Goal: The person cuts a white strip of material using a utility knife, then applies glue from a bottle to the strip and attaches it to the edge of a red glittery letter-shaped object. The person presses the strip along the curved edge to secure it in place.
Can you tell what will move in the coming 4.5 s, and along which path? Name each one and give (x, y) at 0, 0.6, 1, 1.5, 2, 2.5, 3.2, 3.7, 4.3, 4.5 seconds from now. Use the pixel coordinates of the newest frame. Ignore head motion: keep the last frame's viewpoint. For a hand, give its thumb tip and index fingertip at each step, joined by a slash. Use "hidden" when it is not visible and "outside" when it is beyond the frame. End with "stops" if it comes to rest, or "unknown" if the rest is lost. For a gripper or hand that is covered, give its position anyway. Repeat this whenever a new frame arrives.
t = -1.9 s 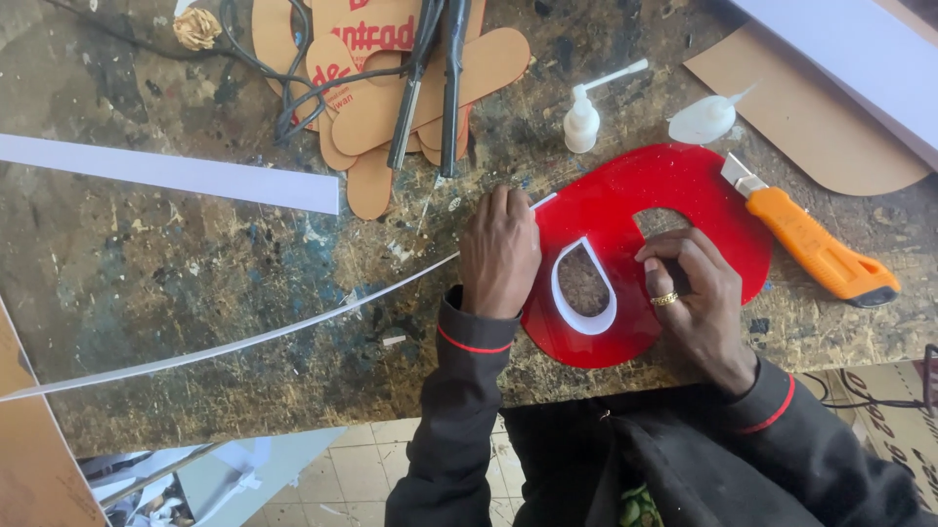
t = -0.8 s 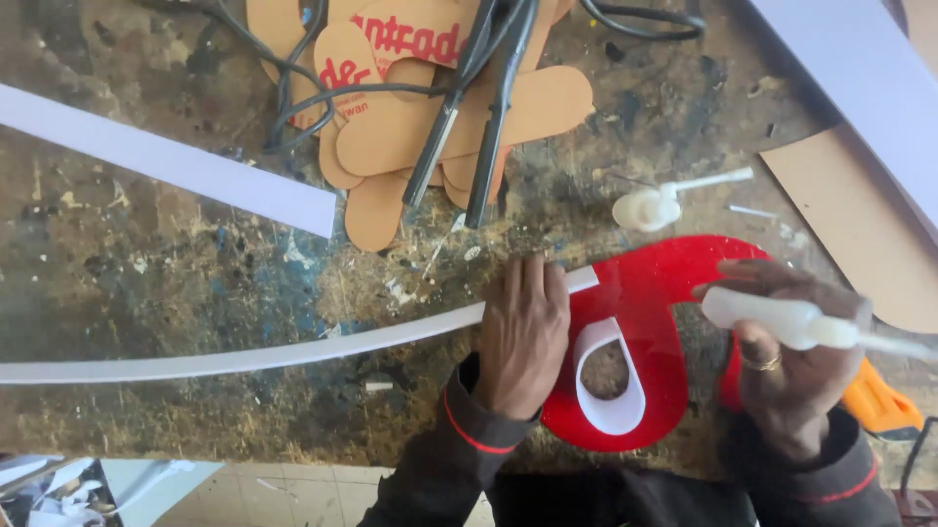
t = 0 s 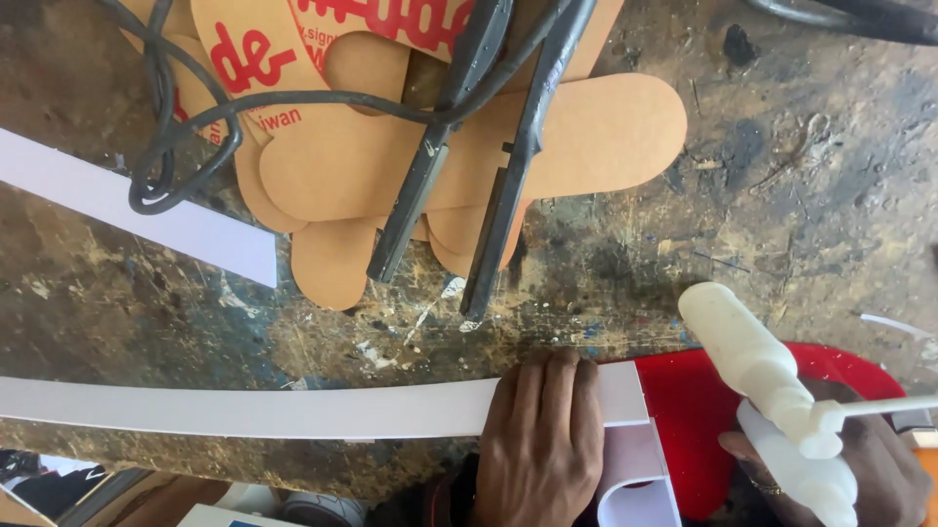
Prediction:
long flexible white strip: (322, 414) (258, 475) (222, 478) (192, 475) (176, 493) (173, 490) (169, 485) (169, 489) outside outside
needle-tip glue squeeze bottle: (799, 471) (804, 448) (759, 459) (731, 452) (717, 425) (753, 484) (753, 477) (719, 429) (693, 425) (689, 416)
left hand: (580, 375)/(583, 365) (557, 379)/(566, 415) (564, 363)/(570, 366) (557, 348)/(567, 342) (553, 355)/(565, 339) (551, 357)/(565, 339) (555, 358)/(566, 345) (550, 369)/(566, 350) (543, 379)/(566, 370) (541, 380)/(565, 369)
right hand: (723, 425)/(759, 387) (771, 478)/(819, 422) (730, 486)/(767, 423) (698, 481)/(730, 438) (697, 456)/(728, 419) (717, 519)/(752, 477) (714, 516)/(752, 474) (690, 472)/(720, 423) (682, 494)/(697, 439) (680, 485)/(694, 433)

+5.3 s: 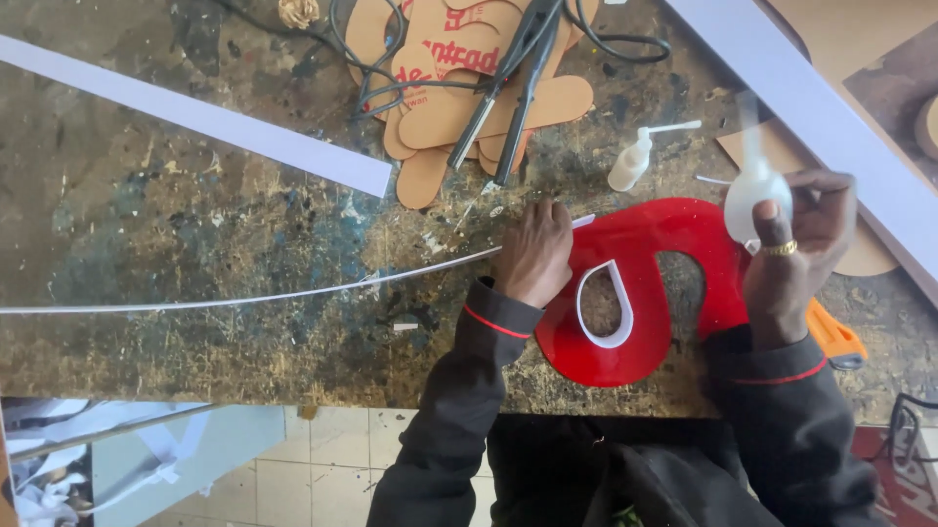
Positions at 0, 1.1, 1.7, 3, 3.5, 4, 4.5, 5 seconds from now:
long flexible white strip: (300, 293) (304, 290) (305, 296) (339, 277) (365, 264) (394, 250) (398, 257) (397, 246)
needle-tip glue squeeze bottle: (758, 198) (708, 135) stops
small white spray bottle with long nozzle: (630, 164) (649, 198) (622, 153) stops
left hand: (548, 250)/(558, 218) (552, 250)/(558, 222) (551, 249)/(558, 221) (535, 242)/(548, 229) (503, 242)/(504, 239) (507, 231)/(511, 234) (507, 224)/(513, 230) (513, 222)/(517, 228)
right hand: (762, 201)/(789, 189) (626, 212)/(643, 185) (621, 180)/(630, 140) (591, 227)/(574, 215) (603, 227)/(576, 213) (564, 246)/(566, 211) (589, 236)/(574, 222) (562, 238)/(563, 208)

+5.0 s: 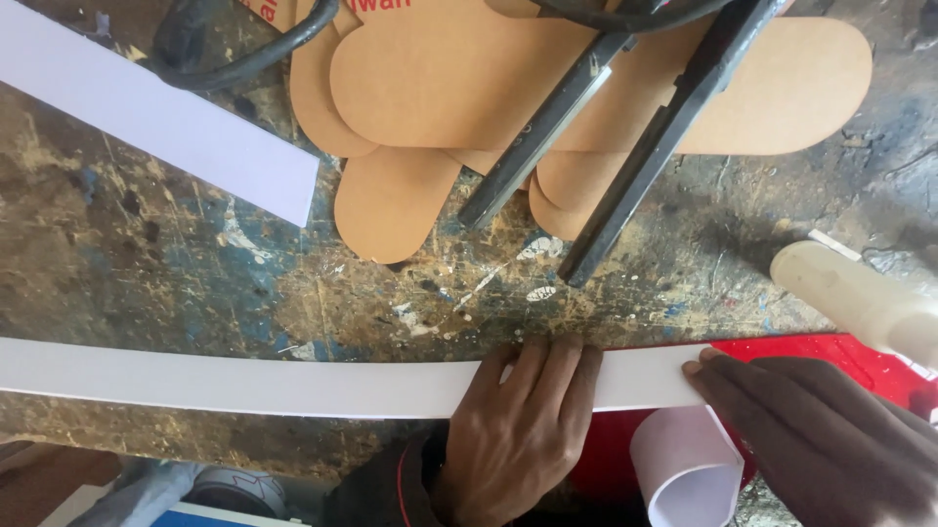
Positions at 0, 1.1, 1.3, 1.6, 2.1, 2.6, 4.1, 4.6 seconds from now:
long flexible white strip: (352, 389) (219, 449) (210, 454) (213, 406) (207, 415) (209, 410) (200, 402) (201, 397)
needle-tip glue squeeze bottle: outside outside outside outside outside (873, 492) outside (751, 509)
left hand: (585, 353)/(585, 348) (581, 344)/(584, 336) (574, 340)/(581, 332) (584, 337)/(588, 329) (580, 333)/(585, 324) (580, 335)/(583, 330) (584, 331)/(585, 323) (584, 325)/(582, 318)
right hand: outside/(700, 368) (729, 430)/(712, 403) (737, 433)/(712, 411) (830, 492)/(846, 481) outside (824, 506)/(895, 462) outside outside/(761, 502)

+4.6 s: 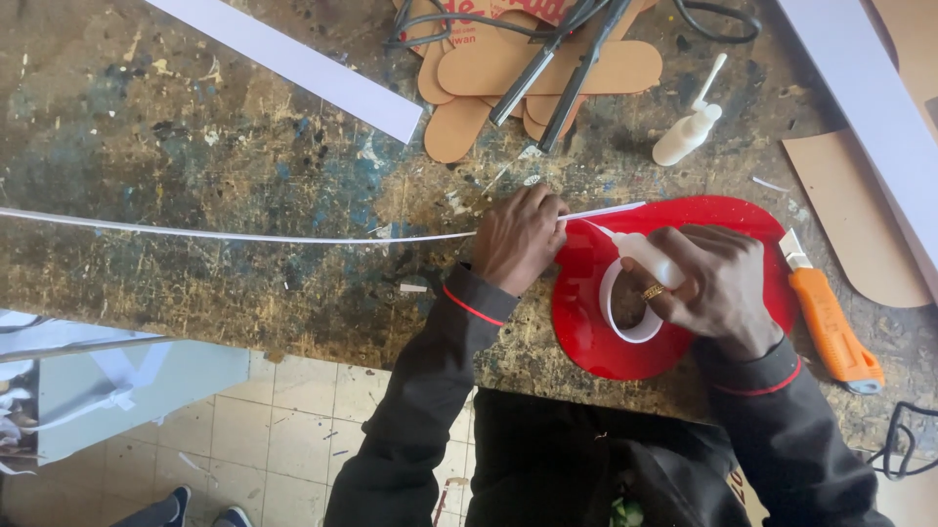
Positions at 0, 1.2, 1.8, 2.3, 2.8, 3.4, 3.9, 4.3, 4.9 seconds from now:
red glittery letter: (663, 220) (663, 220) (663, 220) (663, 220) (663, 220) (663, 220) (663, 220) (663, 220) (741, 285)
long flexible white strip: (322, 240) (308, 239) (301, 239) (302, 238) (303, 238) (301, 240) (297, 237) (299, 240) (306, 230)
needle-tip glue squeeze bottle: (648, 258) (774, 120) stops
small white spray bottle with long nozzle: (686, 135) (686, 135) (704, 184) (707, 232) (710, 238) (714, 163) (691, 148) stops
left hand: (558, 224)/(556, 216) (557, 218)/(553, 211) (554, 223)/(551, 215) (556, 222)/(555, 210) (555, 220)/(553, 213) (555, 221)/(552, 218) (552, 220)/(552, 215) (539, 228)/(547, 215) (546, 221)/(551, 214)
right hand: (632, 273)/(656, 260) (786, 152)/(877, 111) (690, 192)/(682, 189) (706, 211)/(725, 254) (716, 215)/(711, 256) (695, 188)/(698, 156) (667, 175)/(706, 121) (697, 215)/(735, 190) (633, 313)/(632, 298)

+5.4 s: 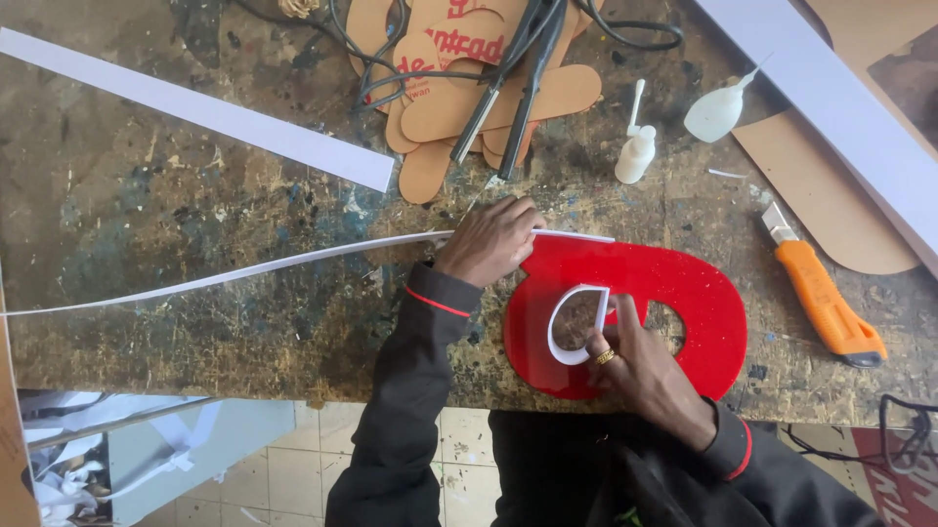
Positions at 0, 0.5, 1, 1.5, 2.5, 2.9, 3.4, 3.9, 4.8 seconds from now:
red glittery letter: (627, 290) (609, 305) (601, 312) (591, 306) (588, 304) (585, 336) (599, 342) (622, 323) (580, 340)
long flexible white strip: (300, 259) (328, 225) (382, 211) (393, 213) (352, 198) (304, 207) (303, 221) (331, 217) (321, 216)
left hand: (527, 234)/(534, 230) (528, 246)/(539, 239) (535, 257)/(542, 241) (541, 239)/(542, 229) (475, 237)/(474, 216) (486, 225)/(483, 209) (488, 223)/(491, 199) (496, 228)/(485, 212) (492, 208)/(493, 216)
right hand: (586, 334)/(595, 319) (561, 355)/(582, 346) (583, 353)/(614, 354) (589, 311)/(608, 300) (573, 268)/(573, 255) (566, 285)/(571, 280) (582, 286)/(581, 258) (635, 463)/(601, 426) (585, 458)/(562, 415)

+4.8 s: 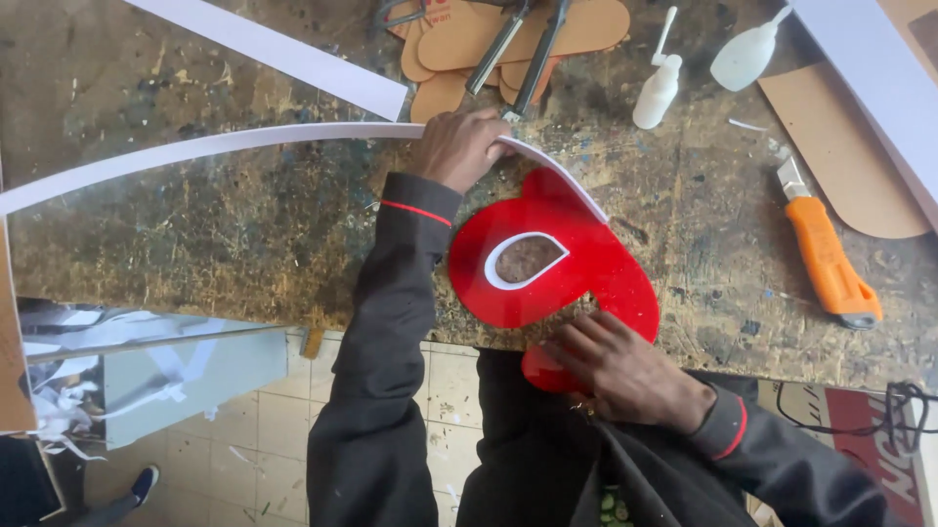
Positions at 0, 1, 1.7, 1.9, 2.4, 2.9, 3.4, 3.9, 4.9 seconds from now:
red glittery letter: (575, 278) (557, 272) (551, 254) (553, 251) (544, 225) stops
long flexible white strip: (322, 130) (370, 116) (377, 150) (378, 157) (382, 168) (391, 174) (386, 182) (391, 183) (386, 191)
left hand: (499, 143)/(499, 151) (495, 181)/(507, 168) (499, 181)/(506, 169) (496, 182)/(506, 176) (499, 189)/(515, 179) (510, 191)/(518, 184) (505, 207)/(519, 189) (511, 197)/(520, 188) (503, 200)/(520, 191)
right hand: (567, 395)/(548, 351) (556, 234)/(572, 223) (555, 221)/(561, 210) (555, 220)/(562, 208) (554, 224)/(562, 208) (555, 229)/(562, 209) (556, 224)/(562, 207) (558, 228)/(563, 211) (557, 237)/(564, 221)

